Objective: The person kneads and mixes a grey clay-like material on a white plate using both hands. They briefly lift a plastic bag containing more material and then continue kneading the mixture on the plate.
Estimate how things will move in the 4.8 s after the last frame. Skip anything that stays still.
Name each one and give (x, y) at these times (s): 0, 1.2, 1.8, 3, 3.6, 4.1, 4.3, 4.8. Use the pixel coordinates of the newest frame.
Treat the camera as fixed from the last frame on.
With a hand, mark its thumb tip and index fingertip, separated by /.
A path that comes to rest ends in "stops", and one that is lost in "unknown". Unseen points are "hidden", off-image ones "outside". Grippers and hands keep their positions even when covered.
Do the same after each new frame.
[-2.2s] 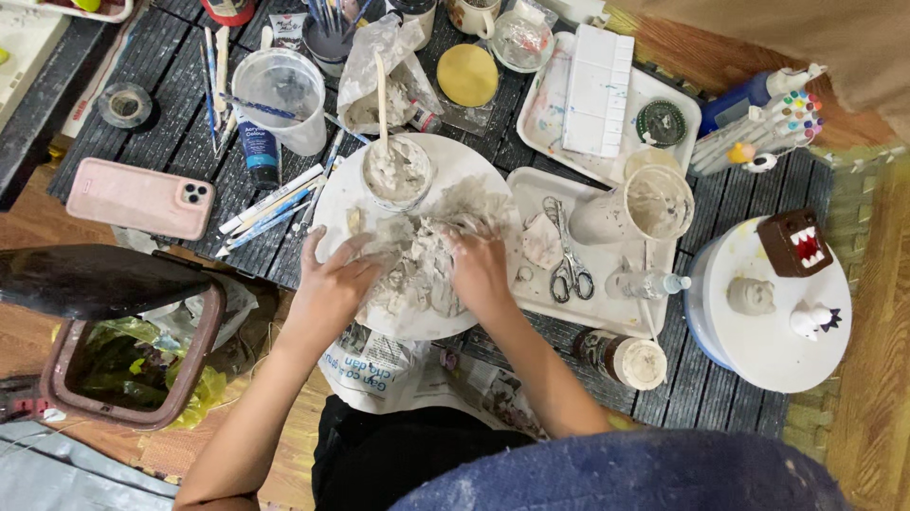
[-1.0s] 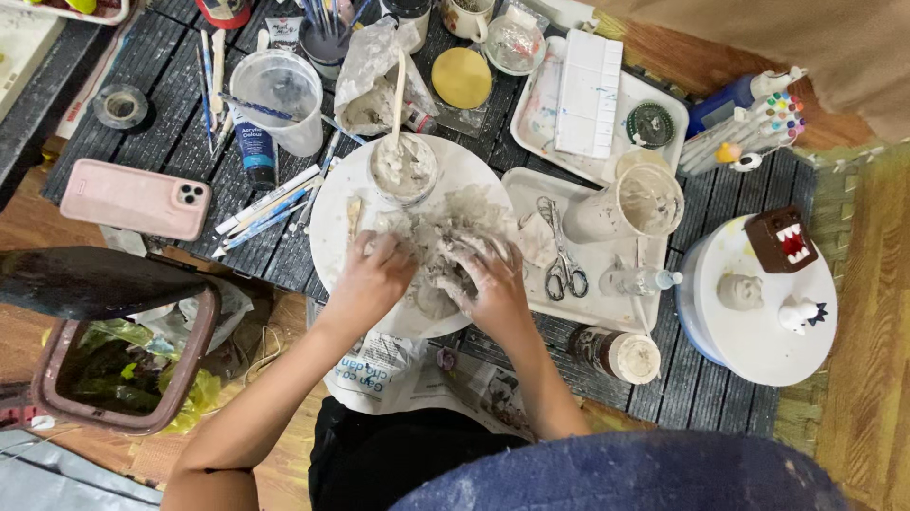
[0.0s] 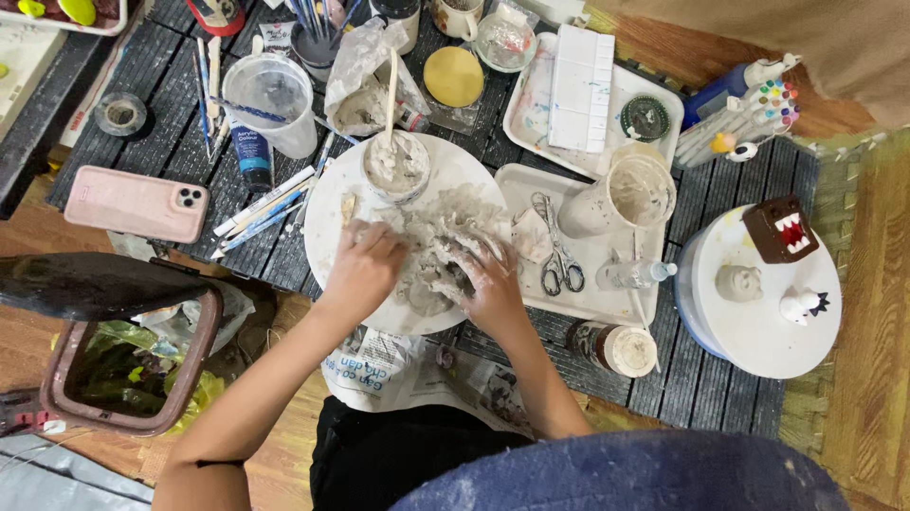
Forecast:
left hand: (395, 263)/(400, 249) (355, 276)/(365, 256) (383, 274)/(387, 258) (440, 273)/(443, 249) (380, 290)/(361, 241) (375, 281)/(376, 252) (413, 294)/(408, 263) (413, 292)/(418, 271)
right hand: (441, 286)/(452, 246) (430, 270)/(429, 224) (424, 252)/(410, 237) (466, 273)/(479, 243) (472, 260)/(471, 243) (463, 263)/(467, 230) (457, 273)/(451, 247) (448, 275)/(443, 253)

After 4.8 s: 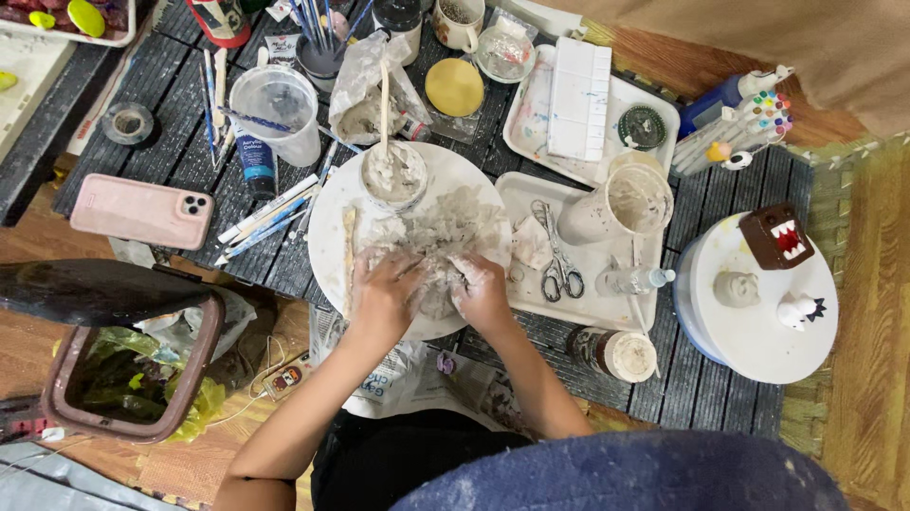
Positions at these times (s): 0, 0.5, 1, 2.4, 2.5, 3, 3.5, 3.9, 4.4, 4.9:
left hand: (421, 291)/(426, 270) (414, 293)/(412, 268) (398, 283)/(391, 264) (390, 283)/(391, 257) (395, 279)/(394, 256) (389, 290)/(386, 265) (402, 313)/(402, 282) (404, 314)/(403, 281) (400, 302)/(398, 279) (387, 283)/(401, 268)
right hand: (455, 275)/(449, 254) (452, 281)/(439, 251) (459, 267)/(458, 233) (479, 255)/(482, 213) (440, 270)/(439, 226) (500, 217)/(504, 208) (522, 163)/(524, 160) (535, 135)/(540, 120) (425, 293)/(451, 241) (444, 270)/(442, 237)

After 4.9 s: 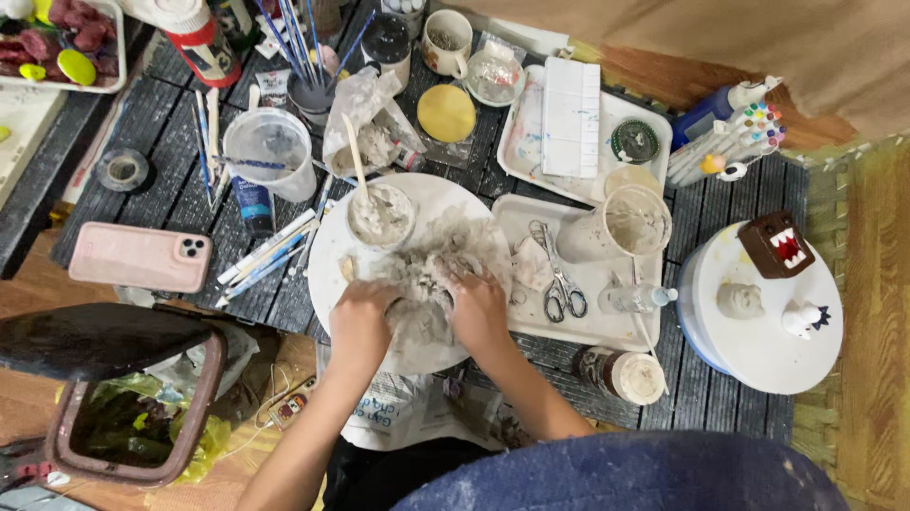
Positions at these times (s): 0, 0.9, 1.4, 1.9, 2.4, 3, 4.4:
left hand: (385, 307)/(399, 291) (400, 308)/(398, 290) (392, 311)/(373, 277) (396, 320)/(395, 280) (416, 333)/(379, 272) (367, 337)/(366, 288) (327, 317)/(325, 280)
right hand: (442, 291)/(438, 259) (484, 263)/(485, 243) (480, 299)/(484, 260) (447, 315)/(448, 269) (423, 313)/(429, 271) (423, 317)/(430, 279) (441, 285)/(441, 257)

